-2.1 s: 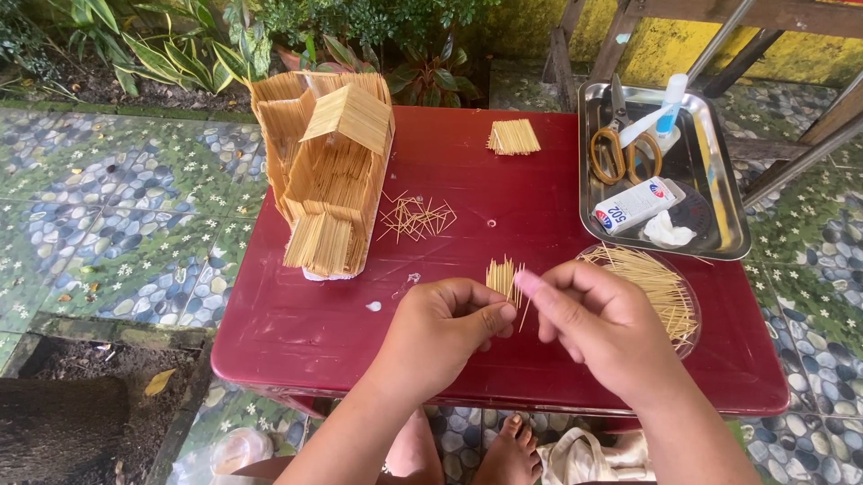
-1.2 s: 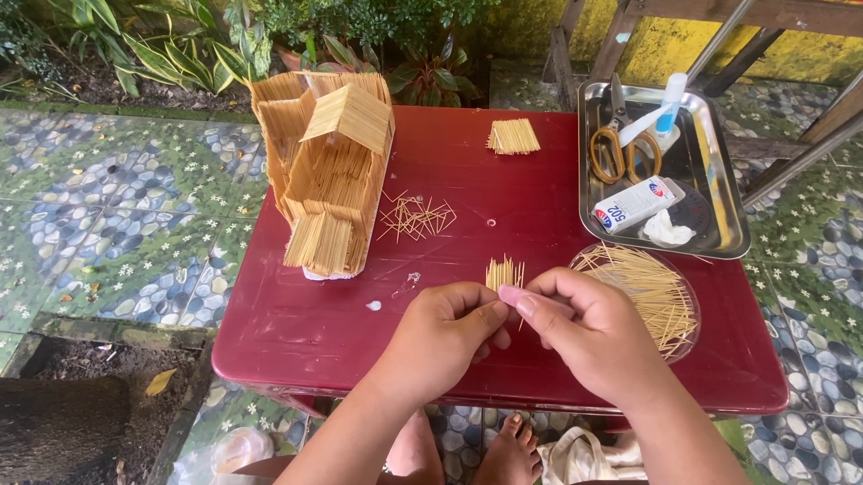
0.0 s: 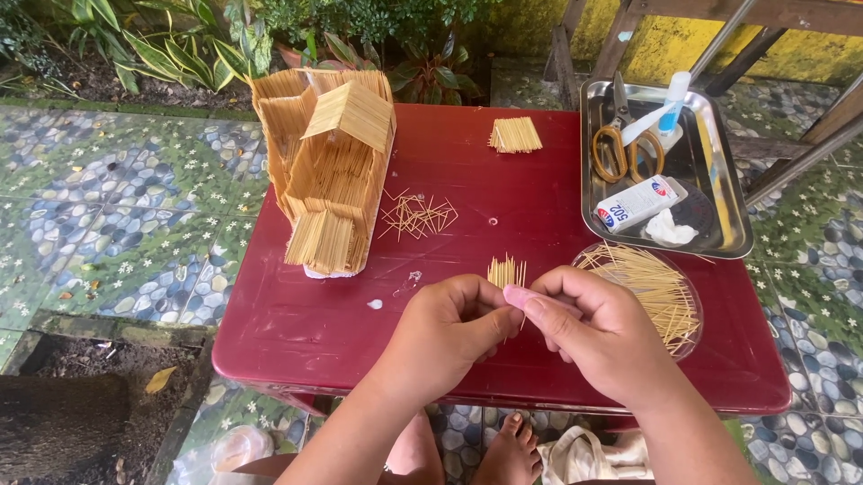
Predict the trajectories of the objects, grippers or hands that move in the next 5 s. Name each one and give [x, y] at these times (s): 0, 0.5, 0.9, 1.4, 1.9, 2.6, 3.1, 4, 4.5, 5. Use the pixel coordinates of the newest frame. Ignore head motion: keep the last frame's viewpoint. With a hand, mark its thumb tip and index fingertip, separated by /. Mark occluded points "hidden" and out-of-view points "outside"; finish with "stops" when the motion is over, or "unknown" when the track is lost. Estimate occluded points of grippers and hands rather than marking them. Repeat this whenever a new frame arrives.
small pink plastic tool: [523, 298] [525, 301] [525, 299] [532, 287] [546, 315] [543, 318] [542, 316] [540, 316] [533, 319] [549, 308]
wooden toothpick: hidden [505, 332] [505, 332] [510, 331] [523, 311] [512, 324] [511, 324] [511, 325] hidden hidden
left hand: [519, 311]/[509, 320] [513, 309]/[510, 322] [512, 310]/[514, 326] [519, 317]/[515, 328] [515, 315]/[513, 323] [515, 317]/[514, 325] [514, 316]/[513, 328] [510, 314]/[512, 327] [505, 317]/[509, 327] [498, 308]/[499, 320]
right hand: [521, 302]/[522, 324] [521, 302]/[531, 329] [522, 299]/[526, 324] [523, 290]/[529, 316] [501, 354]/[504, 272] [500, 361]/[506, 285] [503, 360]/[507, 282] [503, 357]/[510, 284] [500, 356]/[504, 284] [510, 343]/[516, 258]

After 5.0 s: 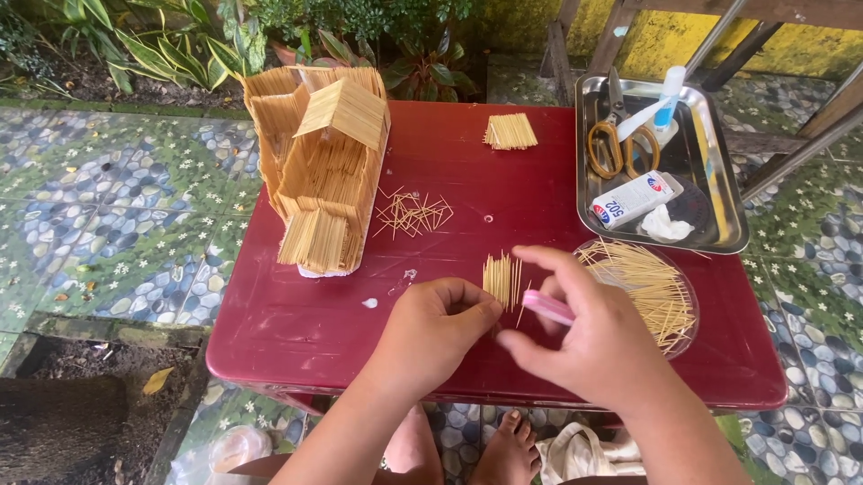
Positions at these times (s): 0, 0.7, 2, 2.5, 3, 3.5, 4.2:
small pink plastic tool: [546, 306] [607, 274] [624, 281] [630, 277] [551, 295] [541, 306] [519, 302]
left hand: [495, 306]/[497, 318] [476, 308]/[487, 283] [480, 302]/[490, 280] [482, 301]/[493, 283] [509, 301]/[511, 297] [510, 305]/[507, 307] [511, 315]/[516, 305]
right hand: [507, 341]/[513, 256] [582, 283]/[578, 266] [625, 293]/[641, 312] [623, 283]/[643, 312] [521, 310]/[532, 312] [521, 316]/[543, 328] [513, 306]/[512, 324]

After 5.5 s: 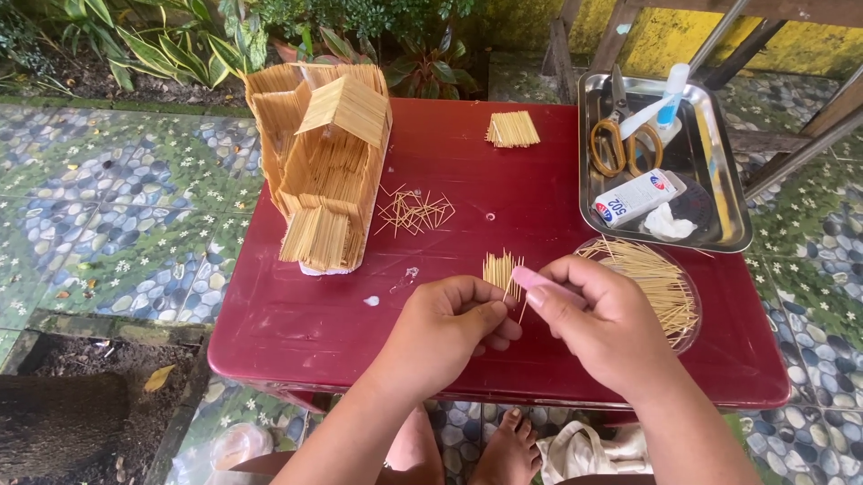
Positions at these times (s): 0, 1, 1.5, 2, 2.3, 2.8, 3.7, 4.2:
small pink plastic tool: [535, 283] [538, 280] [534, 281] [527, 283] [540, 265] [532, 280] [535, 278] [540, 278]
wooden toothpick: [507, 288] [496, 287] [495, 286] [498, 284] [502, 282] [511, 308] stops
left hand: [504, 304]/[514, 310] [489, 299]/[504, 298] [489, 299]/[503, 297] [490, 298]/[504, 298] [491, 300]/[502, 299] [506, 296]/[497, 305] [521, 315]/[515, 317] [514, 308]/[514, 319]
right hand: [529, 293]/[538, 317] [529, 288]/[532, 292] [524, 290]/[527, 290] [526, 286]/[526, 287] [538, 275]/[530, 275] [532, 288]/[518, 302] [531, 293]/[540, 320] [536, 289]/[543, 316]

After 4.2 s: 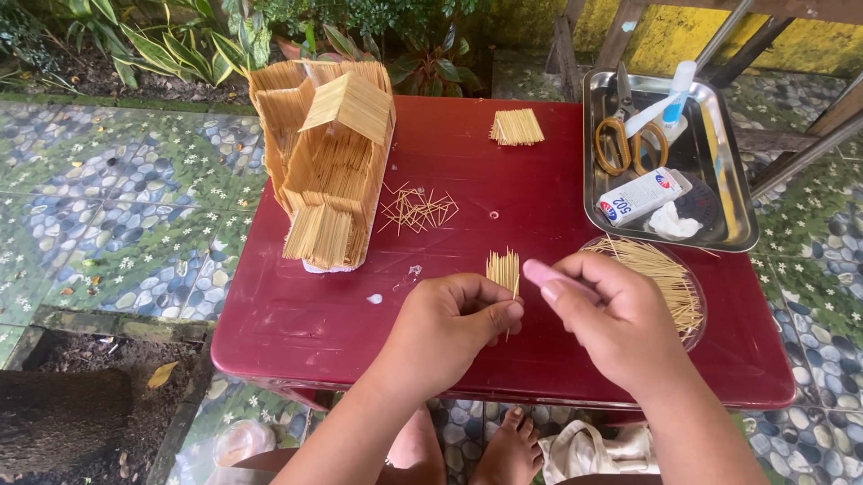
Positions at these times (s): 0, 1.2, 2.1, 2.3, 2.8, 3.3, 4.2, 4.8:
small pink plastic tool: [545, 276] [547, 308] [543, 312] [543, 311] [541, 311] [542, 309] [550, 309] [554, 311]
left hand: [518, 306]/[518, 317] [515, 303]/[519, 309] [516, 305]/[517, 316] [516, 305]/[517, 316] [513, 303]/[515, 318] [509, 302]/[513, 317] [506, 298]/[507, 310] [501, 295]/[505, 309]
right hand: [540, 287]/[547, 315] [497, 354]/[508, 271] [499, 358]/[506, 275] [500, 356]/[507, 277] [501, 356]/[508, 280] [504, 351]/[515, 281] [511, 336]/[521, 286] [519, 325]/[524, 289]

